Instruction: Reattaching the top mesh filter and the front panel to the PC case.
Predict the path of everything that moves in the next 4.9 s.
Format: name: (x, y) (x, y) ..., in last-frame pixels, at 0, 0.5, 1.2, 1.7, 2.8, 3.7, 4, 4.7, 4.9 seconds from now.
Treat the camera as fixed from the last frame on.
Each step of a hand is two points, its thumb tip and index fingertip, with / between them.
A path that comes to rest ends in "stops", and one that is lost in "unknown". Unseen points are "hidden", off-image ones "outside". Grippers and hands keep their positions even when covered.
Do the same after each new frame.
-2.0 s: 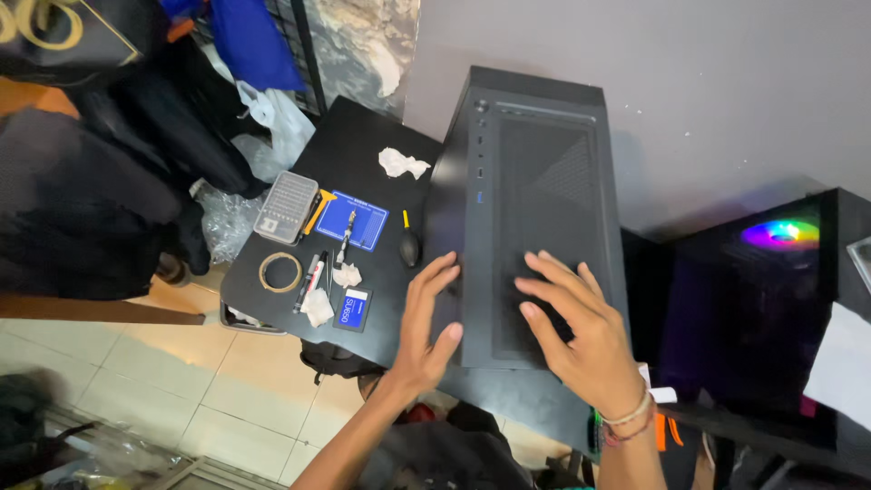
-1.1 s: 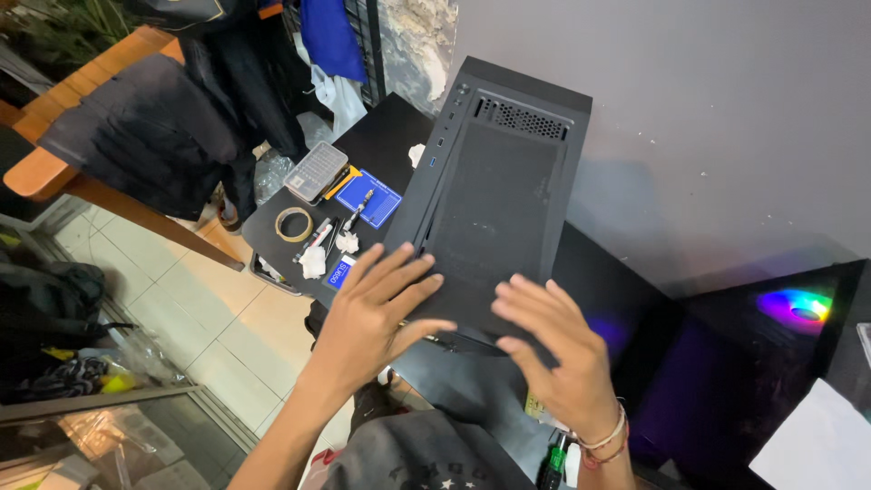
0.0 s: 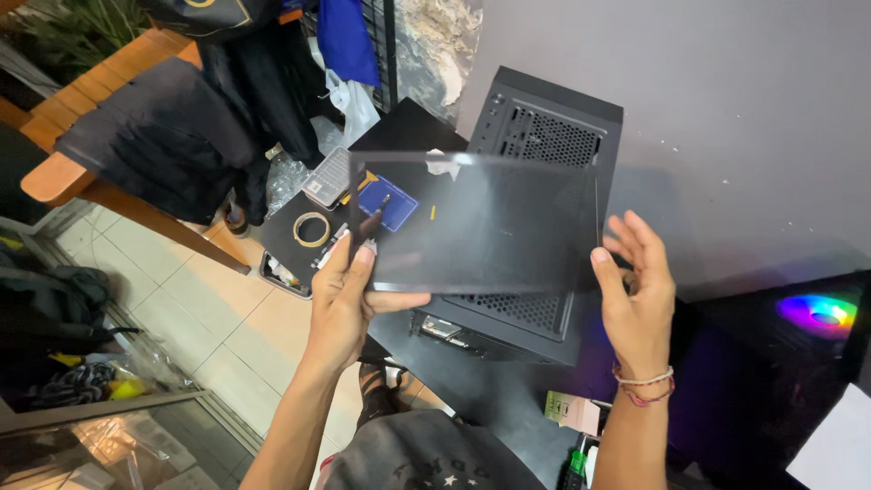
black mesh dust filter: (476, 225) (492, 257) (504, 253) (495, 349) (301, 405) (327, 395) (327, 389) (343, 391) (347, 388)
left hand: (363, 249)/(377, 213) (366, 250)/(384, 234) (365, 237)/(371, 204) (360, 343)/(362, 317) (181, 407)/(192, 389) (231, 388)/(238, 369) (227, 385)/(234, 367) (237, 380)/(241, 356) (244, 371)/(249, 344)
right hand: (598, 255)/(629, 216) (608, 288)/(641, 242) (638, 291)/(667, 241) (625, 389)/(635, 348) (408, 443)/(396, 435) (412, 426)/(431, 389) (420, 416)/(436, 381) (436, 409)/(439, 386) (435, 410)/(438, 387)

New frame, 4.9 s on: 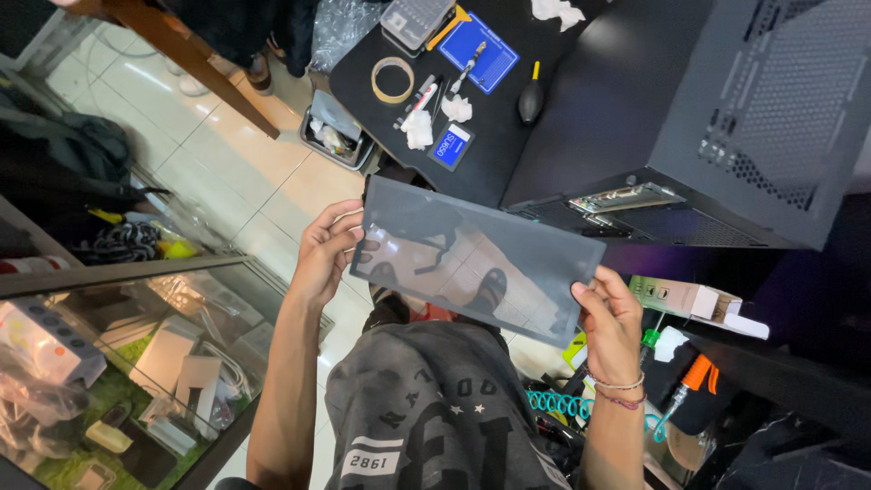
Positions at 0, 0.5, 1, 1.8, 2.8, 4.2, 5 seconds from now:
black mesh dust filter: (476, 259) (478, 253) (543, 215) (578, 234) (651, 190) (660, 215) (523, 220)
black PC case: (708, 122) (708, 122) (708, 122) (717, 112) (732, 109) (732, 126) (732, 126)
left hand: (359, 234)/(358, 205) (412, 184)/(434, 166) (588, 185)/(599, 152) (645, 227)/(658, 209) (699, 152)/(714, 105) (721, 194)/(711, 185) (476, 185)/(475, 166)
right hand: (575, 286)/(579, 263) (599, 286)/(589, 275) (619, 267)/(652, 249) (599, 247)/(699, 251) (744, 236)/(768, 229) (684, 234)/(685, 222) (576, 221)/(576, 220)

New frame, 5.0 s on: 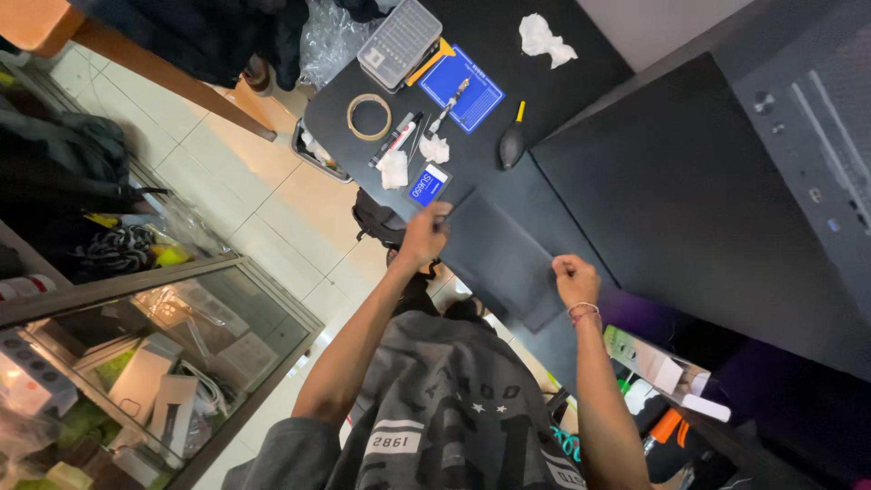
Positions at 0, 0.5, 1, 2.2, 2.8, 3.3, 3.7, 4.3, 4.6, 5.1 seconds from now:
black mesh dust filter: (501, 256) (516, 247) stops
clear plastic screwdriver bit box: (399, 44) (399, 44) (399, 44) (399, 44) (399, 44) (399, 44) (399, 44) (406, 35) (408, 39) (389, 27)
left hand: (448, 225)/(449, 204) (440, 228)/(446, 218) (424, 217)/(429, 212) (459, 213)/(461, 218) (598, 325)/(601, 324) (580, 317)/(577, 326) (499, 271)/(501, 269) (411, 83)/(381, 16) (404, 84)/(377, 20) (391, 51)/(361, 23)
right hand: (555, 262)/(555, 260) (515, 258)/(518, 251) (488, 254)/(489, 243) (504, 264)/(508, 251) (601, 353)/(591, 355) (589, 346)/(579, 348) (550, 279)/(548, 272) (483, 165)/(485, 157) (472, 145)/(472, 140) (449, 90)/(447, 88)

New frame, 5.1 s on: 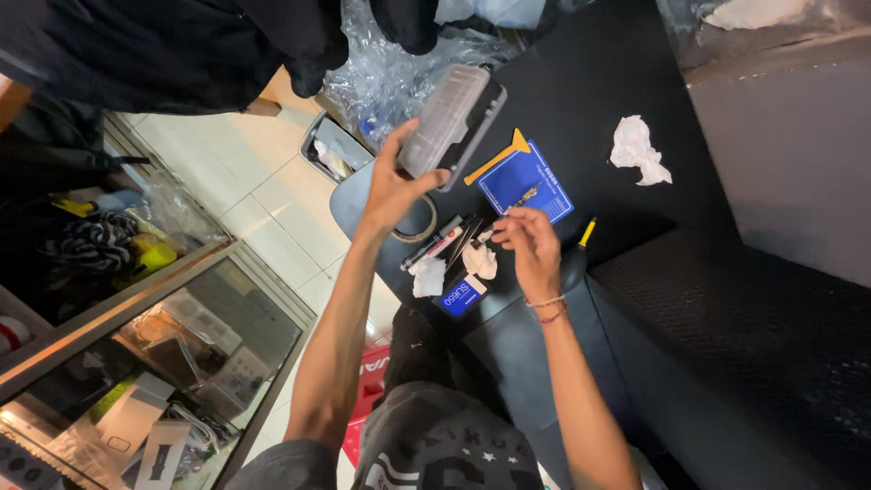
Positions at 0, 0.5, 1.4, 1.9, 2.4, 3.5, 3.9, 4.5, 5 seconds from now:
black mesh dust filter: (524, 361) (524, 361) (524, 361) (524, 361) (524, 361) (524, 361) (546, 365) (545, 369) (521, 362)
crumpled white tissue: (427, 276) (427, 276) (432, 270) (450, 282) (521, 259) stops
left hand: (452, 177)/(418, 121) (457, 190)/(442, 132) (426, 283)/(434, 271) (442, 301)/(449, 291) (513, 327)/(511, 307) (500, 327)/(497, 308) (496, 354)/(507, 335) (485, 350)/(492, 336) (447, 353)/(454, 343)
right hand: (513, 224)/(510, 214) (498, 203)/(492, 193) (457, 299)/(454, 296) (488, 321)/(483, 316) (530, 301)/(544, 281) (511, 329)/(507, 324) (503, 338)/(500, 333) (507, 393)/(509, 371) (577, 411)/(591, 399)

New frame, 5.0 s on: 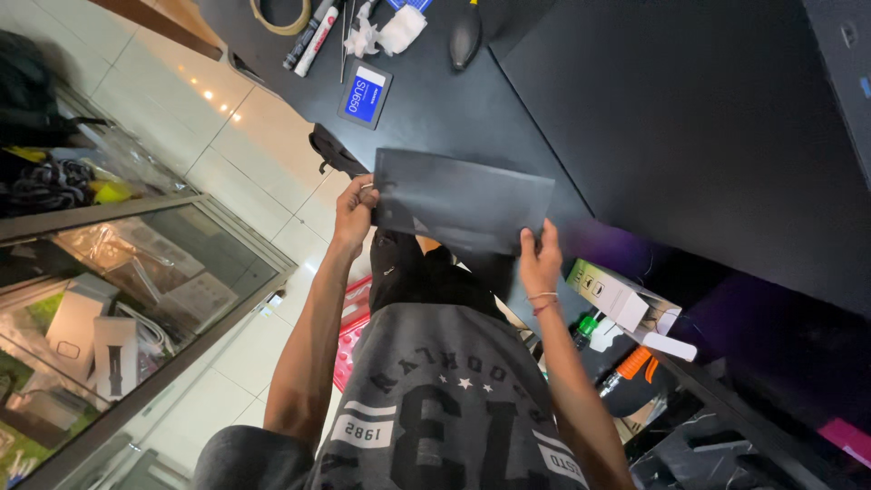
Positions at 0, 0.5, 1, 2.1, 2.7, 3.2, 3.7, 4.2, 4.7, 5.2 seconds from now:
black mesh dust filter: (463, 201) (476, 177) (486, 181) (488, 209) (487, 214) (468, 213) (470, 206) (503, 220) (505, 228) (521, 248)
left hand: (373, 192)/(378, 179) (356, 181)/(357, 167) (350, 194)/(351, 169) (352, 219)/(359, 207) (355, 217)/(362, 202) (526, 274)/(568, 270) (479, 189)/(459, 161) (394, 181)/(367, 148) (383, 191)/(400, 163) (405, 194)/(423, 177)
right hand: (526, 231)/(541, 219) (570, 213)/(578, 196) (590, 237)/(601, 210) (608, 244)/(606, 228) (587, 248)/(669, 187) (558, 252)/(561, 239) (560, 244)/(568, 221) (593, 249)/(606, 222) (605, 243)/(620, 206) (507, 288)/(472, 251)

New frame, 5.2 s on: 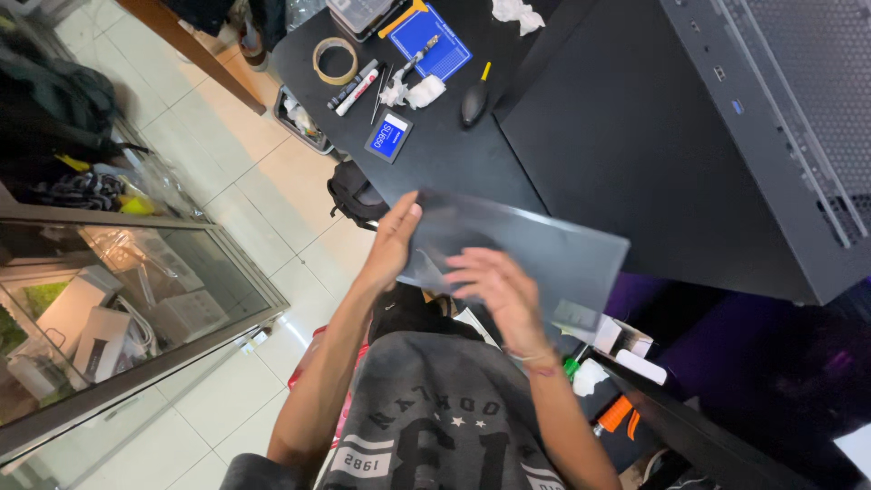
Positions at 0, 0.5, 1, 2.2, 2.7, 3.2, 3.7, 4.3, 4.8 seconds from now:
black mesh dust filter: (510, 263) (485, 251) (457, 244) (481, 238) (492, 256) (480, 232) stops
SSD with blue label: (389, 136) (389, 136) (389, 136) (389, 136) (389, 136) (389, 136) (382, 129) (378, 131) (407, 133)
left hand: (417, 204)/(433, 192) (400, 204)/(418, 190) (358, 198)/(373, 186) (444, 238)/(441, 209) (436, 167)/(422, 153) (444, 142)/(447, 137) (387, 154)/(362, 115) (379, 151)/(354, 120) (384, 154)/(382, 145)
right hand: (496, 273)/(469, 248) (503, 235)/(481, 211) (554, 261)/(554, 240) (524, 274)/(553, 265) (514, 278)/(522, 275) (486, 195)/(484, 183) (444, 160)/(442, 144) (444, 144)/(444, 125) (405, 189)/(392, 184)

